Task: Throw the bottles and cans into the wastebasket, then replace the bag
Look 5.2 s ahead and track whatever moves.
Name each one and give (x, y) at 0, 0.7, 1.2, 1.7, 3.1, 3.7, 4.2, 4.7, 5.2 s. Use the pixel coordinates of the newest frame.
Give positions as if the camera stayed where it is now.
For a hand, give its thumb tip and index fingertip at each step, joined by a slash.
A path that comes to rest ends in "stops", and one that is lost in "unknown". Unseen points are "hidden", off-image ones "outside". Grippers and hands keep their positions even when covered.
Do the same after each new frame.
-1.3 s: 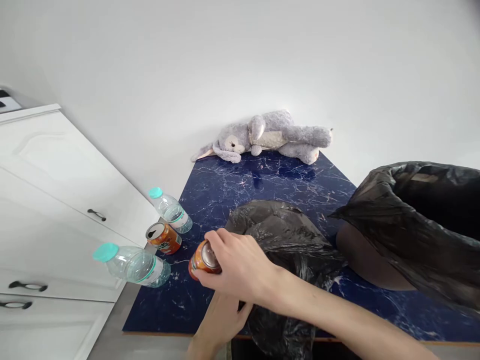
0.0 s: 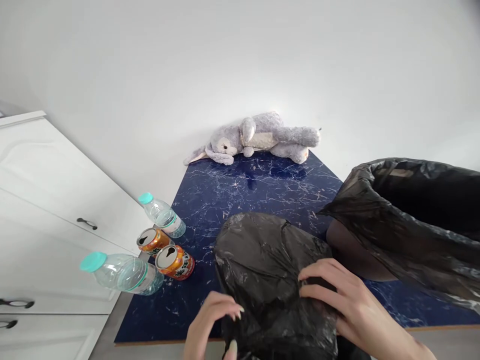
loose black plastic bag: (274, 285) (290, 283) (275, 264) (273, 261) (289, 248) (280, 256) (280, 256) (274, 257) (303, 245)
left hand: (229, 329)/(237, 308) (250, 257)/(253, 239) (243, 244)/(234, 222) (231, 250)/(219, 231) (246, 275)/(261, 259) (237, 277)/(245, 252) (234, 280)/(239, 255) (230, 285)/(221, 279) (282, 280)/(274, 240)
right hand: (325, 292)/(301, 296) (330, 314)/(298, 289) (302, 282)/(287, 258) (333, 315)/(320, 320) (266, 258)/(258, 236) (281, 257)/(277, 235) (284, 256)/(279, 234) (282, 255)/(279, 235) (269, 280)/(269, 242)

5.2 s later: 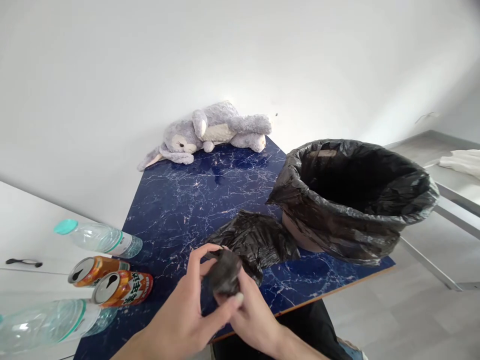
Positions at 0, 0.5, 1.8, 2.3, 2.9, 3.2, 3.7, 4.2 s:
loose black plastic bag: (241, 252) (245, 250) (260, 252) (250, 238) (257, 186) (261, 183) (265, 181) (265, 181)
left hand: (226, 293)/(217, 251) (233, 279)/(243, 249) (243, 243)/(244, 216) (228, 216)/(222, 209) (213, 218)/(213, 214) stops
right hand: (221, 292)/(220, 251) (252, 248)/(265, 218) (250, 278)/(241, 251) (240, 262)/(243, 235) (255, 193)/(261, 184) (254, 196)/(263, 185) (249, 203)/(257, 192) (229, 221)/(222, 216)

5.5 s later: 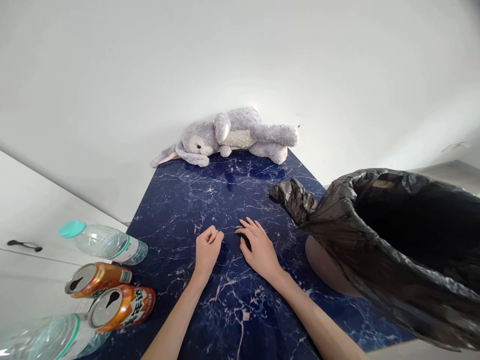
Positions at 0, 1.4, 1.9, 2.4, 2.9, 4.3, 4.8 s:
left hand: (222, 233)/(209, 243) (224, 233)/(211, 244) (224, 231)/(211, 244) (221, 256)/(206, 275) (208, 308)/(189, 341) (193, 325)/outside (193, 327)/outside
right hand: (243, 238)/(235, 234) (243, 238)/(235, 235) (243, 239)/(235, 235) (245, 255)/(235, 241) (264, 293)/(251, 269) outside unknown

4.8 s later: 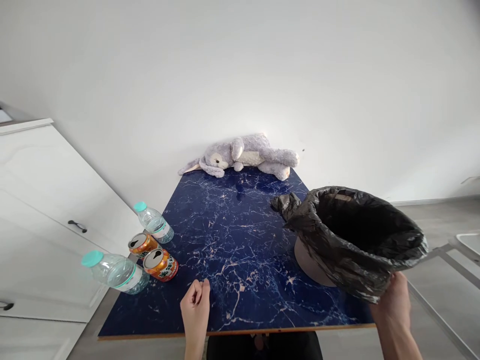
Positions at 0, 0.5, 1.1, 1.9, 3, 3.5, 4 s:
clear plastic bottle with teal cap: (119, 273) (119, 273) (119, 273) (119, 273) (115, 276) (143, 254) (193, 213)
mauve plastic wastebasket: hidden hidden (278, 244) (262, 240) stops
black bin liner bag: hidden hidden (279, 236) (264, 234) stops
left hand: (206, 279)/(194, 304) (208, 280)/(195, 303) (210, 281)/(197, 305) (211, 288)/(198, 314) (108, 260)/(91, 248) unknown

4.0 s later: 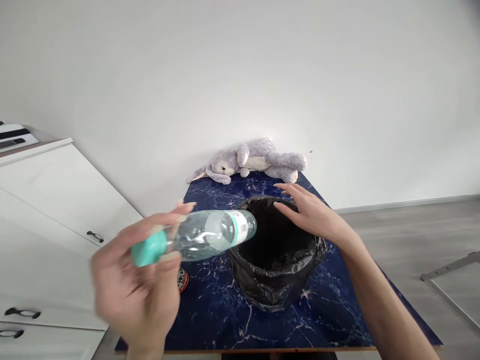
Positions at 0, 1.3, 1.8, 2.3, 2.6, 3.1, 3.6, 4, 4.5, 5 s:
orange soda can: (183, 280) (183, 280) (183, 280) (183, 280) (183, 280) (183, 280) (183, 280) (183, 280) (174, 277) (174, 265)
clear plastic bottle with teal cap: (203, 234) (250, 247) stops
clear plastic bottle with teal cap: (165, 237) (165, 237) (161, 220) (220, 233) (261, 244) (278, 254) stops
left hand: (191, 242)/(168, 224) (162, 213)/(156, 207) (155, 209)/(148, 201) (194, 250)/(179, 232) (256, 256)/(268, 238) (217, 238)/(225, 224) (165, 261)/(152, 247) (176, 266)/(155, 249) (181, 276)/(169, 263) (177, 273)/(150, 254)
right hand: (277, 205)/(274, 188) (271, 212)/(267, 197) stops

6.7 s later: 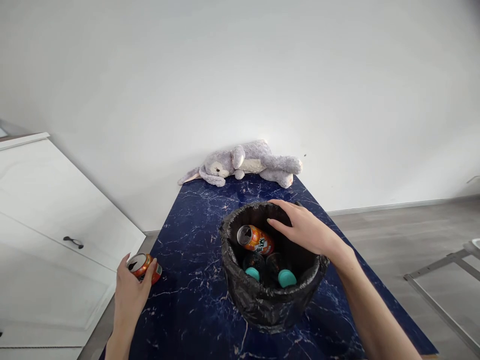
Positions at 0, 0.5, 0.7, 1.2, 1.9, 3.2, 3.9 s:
orange soda can: (145, 268) (179, 233) (229, 229) (260, 242) (261, 243) (278, 249) (278, 249)
black bin liner bag: (274, 259) (274, 259) (274, 259) (274, 259) (274, 259) (279, 259) (291, 281)
left hand: (156, 256)/(128, 254) (182, 242)/(148, 210) (230, 249)/(207, 206) (266, 259)/(259, 215) (247, 250)/(243, 226) (221, 254)/(227, 255) (191, 278)/(164, 280)
right hand: (270, 219)/(267, 204) (267, 217)/(266, 201) (271, 210)/(265, 204) (275, 209)/(265, 204) (274, 208)/(264, 205) (331, 237)/(318, 223) (408, 250)/(425, 242)

